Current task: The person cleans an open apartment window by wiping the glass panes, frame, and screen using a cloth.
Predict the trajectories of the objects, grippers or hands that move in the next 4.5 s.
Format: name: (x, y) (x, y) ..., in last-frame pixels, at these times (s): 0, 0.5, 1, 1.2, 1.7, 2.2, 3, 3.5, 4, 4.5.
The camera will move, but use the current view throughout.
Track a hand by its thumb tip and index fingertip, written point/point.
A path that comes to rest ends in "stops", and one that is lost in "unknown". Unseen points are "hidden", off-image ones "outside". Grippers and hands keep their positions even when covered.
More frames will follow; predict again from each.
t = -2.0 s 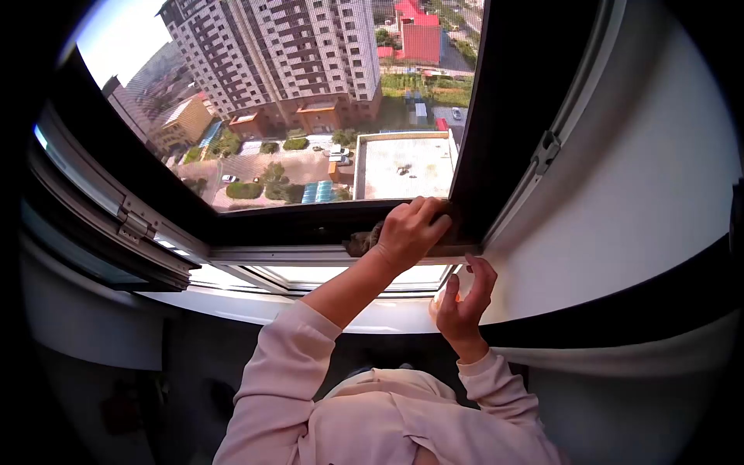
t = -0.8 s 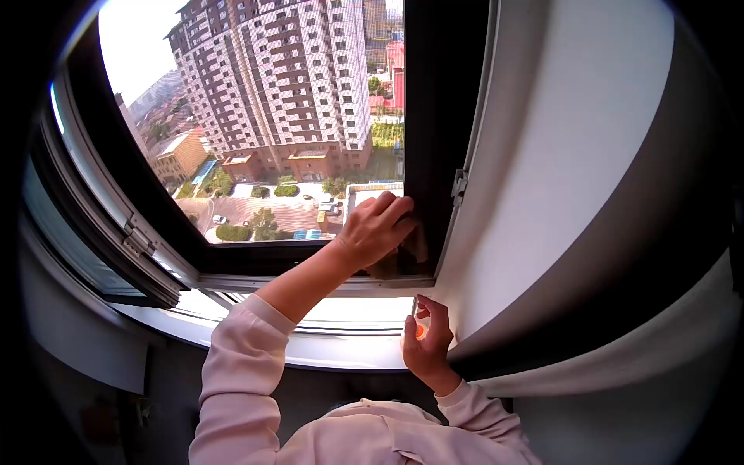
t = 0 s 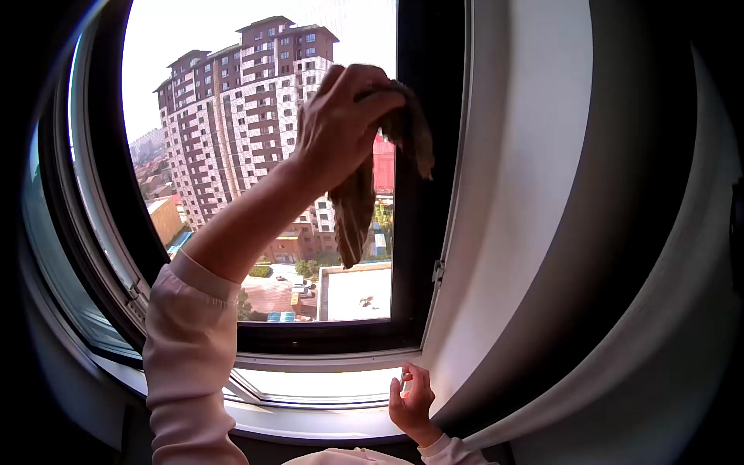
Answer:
brown cleaning cloth: (378, 145) (414, 126) (384, 338) (382, 329) (380, 344) (333, 353) (398, 352) (209, 352) (394, 352) (303, 364)
left hand: (376, 114)/(400, 103) (404, 109)/(420, 98) (384, 339)/(389, 333) (376, 332)/(388, 322) (405, 346)/(416, 337) (347, 361)/(356, 356) (389, 362)/(396, 352) (203, 352)/(207, 344) (391, 363)/(403, 352) (295, 368)/(306, 361)
right hand: (394, 382)/(404, 366) (390, 383)/(401, 367) (385, 389)/(393, 374) (392, 395)/(401, 379) (392, 395)/(399, 380) (386, 396)/(391, 382) (393, 404)/(398, 390) (368, 402)/(369, 388) (387, 406)/(392, 392) (373, 402)/(375, 388)

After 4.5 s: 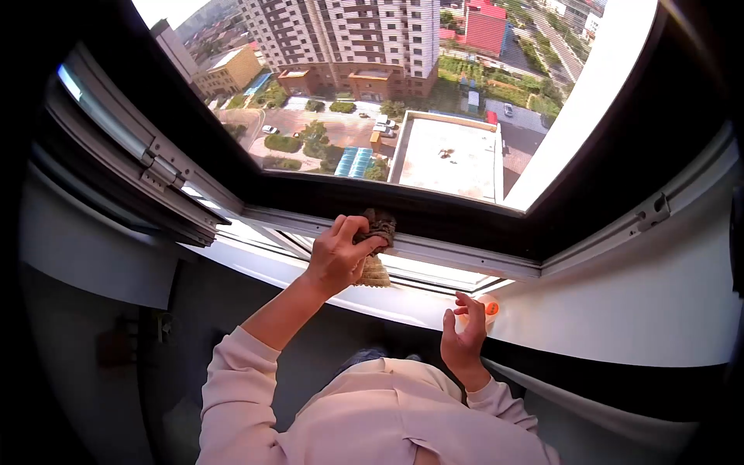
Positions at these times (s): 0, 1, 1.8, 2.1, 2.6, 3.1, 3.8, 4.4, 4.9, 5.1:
brown cleaning cloth: (374, 244) (298, 284) (260, 256) (267, 252) (235, 182) (184, 86) (281, 195) (167, 83) hidden hidden
left hand: (361, 248)/(379, 241) (284, 278)/(292, 261) (252, 228)/(243, 220) (254, 224)/(249, 226) (248, 170)/(217, 157) (182, 50)/(142, 51) (274, 177)/(243, 177) (179, 71)/(130, 68) unknown
right hand: (449, 314)/(458, 296) (279, 292)/(294, 266) (255, 279)/(258, 285) (269, 281)/(271, 271) (256, 209)/(243, 203) (198, 111)/(195, 116) (290, 228)/(287, 223) (194, 128)/(179, 117) unknown

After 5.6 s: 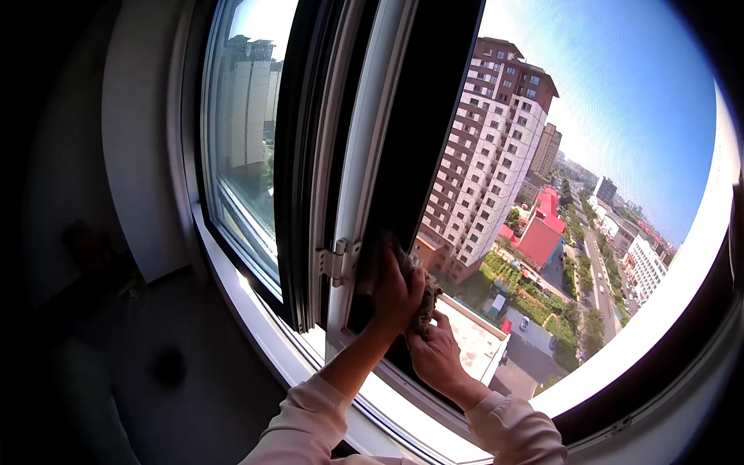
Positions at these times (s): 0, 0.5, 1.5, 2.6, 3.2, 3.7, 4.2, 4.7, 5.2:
brown cleaning cloth: (421, 293) (395, 373) (383, 377) (366, 366) (376, 368) (402, 408) (406, 414) (436, 434) (464, 450)
left hand: (420, 273)/(384, 244) (396, 343)/(367, 324) (384, 360)/(361, 335) (371, 343)/(367, 328) (383, 341)/(388, 328) (419, 382)/(430, 369) (430, 389)/(441, 377) (453, 406)/(466, 395) (485, 429)/(500, 416)
right hand: (411, 332)/(410, 330) (398, 398)/(398, 383) (382, 404)/(380, 398) (362, 379)/(356, 382) (376, 378)/(365, 379) (402, 412)/(392, 414) (409, 417)/(398, 424) (438, 437)/(427, 436) (468, 452)/(458, 454)

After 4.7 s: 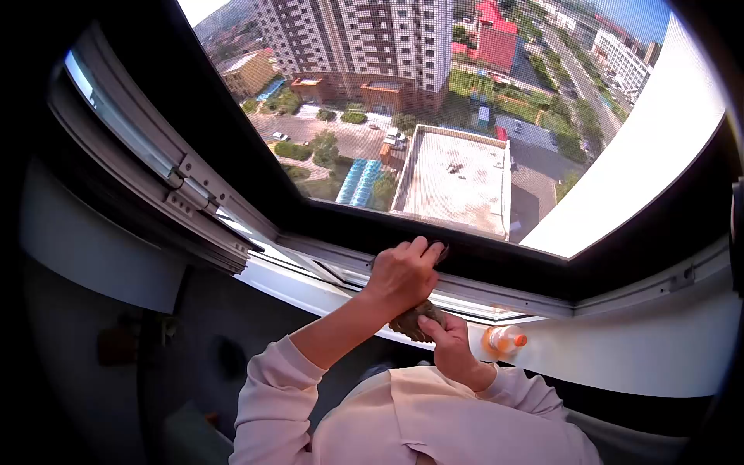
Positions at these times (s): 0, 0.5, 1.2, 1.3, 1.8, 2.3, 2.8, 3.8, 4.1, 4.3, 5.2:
brown cleaning cloth: (416, 314) (463, 324) (460, 323) (484, 330) (526, 333) (453, 326) (362, 303) (320, 281) (325, 294) (328, 290) (334, 286)
left hand: (425, 267)/(435, 245) (483, 283)/(496, 260) (484, 285)/(504, 263) (510, 291)/(530, 271) (550, 295)/(560, 276) (479, 275)/(491, 259) (370, 255)/(378, 235) (282, 274)/(288, 246) (285, 268)/(284, 258) (298, 266)/(295, 258) (339, 232)/(331, 230)
right hand: (419, 318)/(407, 319) (468, 326)/(457, 332) (463, 324)/(453, 332) (486, 329)/(476, 335) (539, 331)/(529, 332) (462, 322)/(448, 327) (371, 296)/(362, 308) (335, 295)/(336, 274) (343, 284)/(345, 272) (346, 280)/(346, 262) (334, 294)/(328, 294)

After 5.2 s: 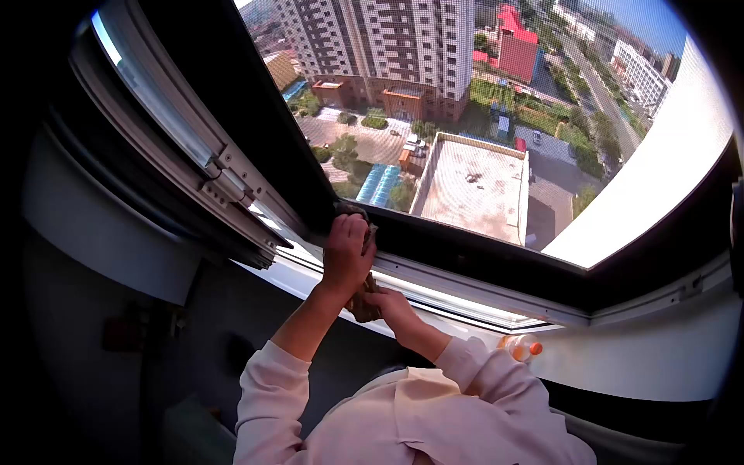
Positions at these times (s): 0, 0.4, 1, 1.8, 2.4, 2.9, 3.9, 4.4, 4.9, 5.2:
brown cleaning cloth: (364, 285) (405, 275) (343, 289) (520, 292) (514, 284) (529, 294) (323, 284) (340, 302) (328, 282) (345, 281)
left hand: (373, 233)/(366, 230) (456, 269)/(460, 265) (344, 236)/(347, 226) (568, 305)/(574, 301) (555, 298)/(561, 295) (573, 311)/(577, 307) (327, 231)/(332, 224) (355, 250)/(355, 229) (326, 232)/(327, 226) (352, 240)/(350, 228)
right hand: (363, 293)/(356, 293) (411, 319)/(401, 315) (350, 299)/(346, 303) (500, 344)/(494, 343) (486, 329)/(475, 333) (507, 334)/(500, 322) (326, 285)/(325, 287) (343, 305)/(338, 311) (338, 291)/(337, 299) (346, 303)/(343, 310)

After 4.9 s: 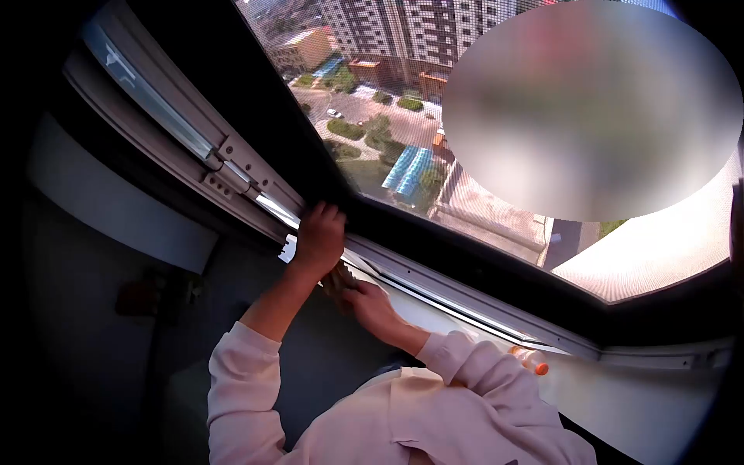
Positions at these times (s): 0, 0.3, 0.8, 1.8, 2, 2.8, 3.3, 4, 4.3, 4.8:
brown cleaning cloth: (336, 279) (353, 281) (329, 275) (335, 287) (354, 293) (439, 334) (509, 372) (449, 265) (466, 300) (498, 369)
left hand: (339, 227)/(340, 220) (364, 239)/(363, 226) (338, 219)/(340, 213) (344, 231)/(351, 218) (357, 239)/(369, 224) (452, 287)/(467, 269) (542, 331)/(554, 312) (452, 290)/(472, 274) (478, 297)/(496, 284) (545, 325)/(564, 315)
right hand: (346, 290)/(344, 297) (352, 304)/(349, 310) (339, 292)/(336, 297) (334, 279)/(326, 280) (356, 298)/(347, 295) (440, 346)/(426, 329) (498, 366)/(496, 361) (388, 312)/(379, 299) (423, 332)/(416, 324) (494, 365)/(491, 355)

